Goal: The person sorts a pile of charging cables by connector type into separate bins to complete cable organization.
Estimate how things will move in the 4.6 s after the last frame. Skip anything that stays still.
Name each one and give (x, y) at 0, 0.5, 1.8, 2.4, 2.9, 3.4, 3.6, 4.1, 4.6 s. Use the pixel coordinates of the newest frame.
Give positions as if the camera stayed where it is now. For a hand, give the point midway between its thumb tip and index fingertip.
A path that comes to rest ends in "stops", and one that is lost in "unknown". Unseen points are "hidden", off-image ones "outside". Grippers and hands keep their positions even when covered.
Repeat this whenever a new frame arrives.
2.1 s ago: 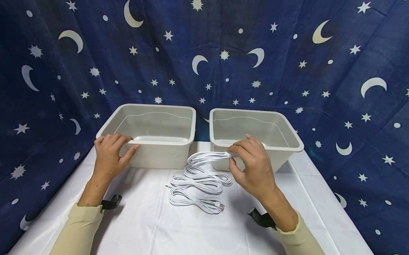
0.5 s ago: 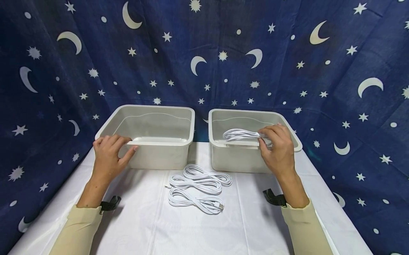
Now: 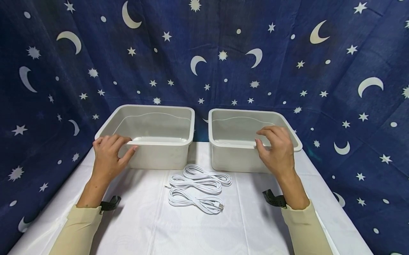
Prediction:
coiled white charging cable: (196, 202) (196, 202) (196, 202) (196, 202) (196, 202) (196, 202) (196, 202) (187, 199) (188, 199)
right hand: (259, 136) (245, 143) (221, 160) (208, 173) (200, 186) (197, 199) (196, 202) stops

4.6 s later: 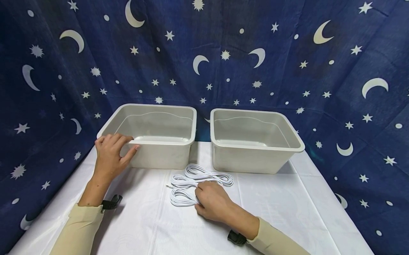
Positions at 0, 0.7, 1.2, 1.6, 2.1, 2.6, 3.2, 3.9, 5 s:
coiled white charging cable: (190, 199) (190, 200) (192, 195) (196, 190) (201, 183) (209, 171) (225, 156) (242, 142) hidden
right hand: (200, 204) (202, 204) (203, 199) (208, 191) (213, 184) (223, 171) (235, 155) (251, 141) (252, 140)

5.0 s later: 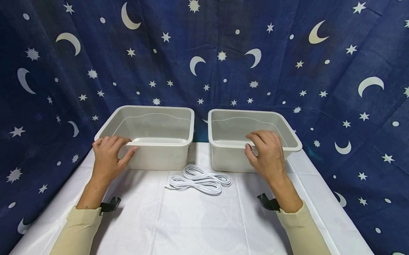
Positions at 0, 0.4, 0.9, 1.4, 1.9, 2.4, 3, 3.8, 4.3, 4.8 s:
right hand: (250, 140) (245, 143) (238, 147) (230, 152) (222, 158) (214, 165) (206, 173) (202, 182) (201, 188) (201, 189)

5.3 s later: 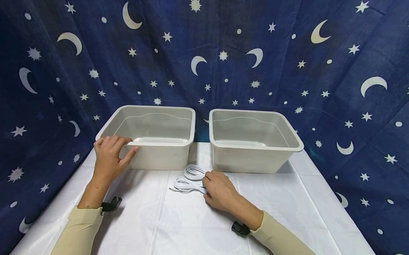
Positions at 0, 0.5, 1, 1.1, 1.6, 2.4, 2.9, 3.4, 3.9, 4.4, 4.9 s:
coiled white charging cable: (193, 186) (194, 189) (194, 188) (194, 188) (196, 181) (205, 166) (215, 155) (230, 144) (243, 135) (247, 137) hidden
right hand: (207, 190) (210, 192) (210, 189) (210, 188) (212, 180) (222, 165) (230, 155) (243, 145) (255, 138) (258, 136) (254, 138)

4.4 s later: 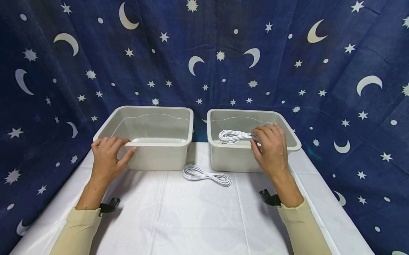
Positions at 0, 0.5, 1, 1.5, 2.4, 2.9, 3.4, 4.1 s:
right hand: (255, 135) (251, 137) (243, 143) (237, 149) (225, 159) (219, 166) (215, 171) (211, 176)

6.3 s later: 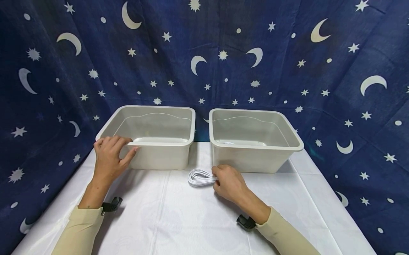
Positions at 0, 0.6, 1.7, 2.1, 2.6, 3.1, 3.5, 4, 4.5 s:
coiled white charging cable: (206, 178) (207, 171) (214, 153) (224, 144) (238, 137) (242, 137) hidden hidden hidden
right hand: (220, 182) (220, 176) (228, 157) (239, 149) (252, 141) (255, 139) (258, 136) (259, 137) (263, 139)

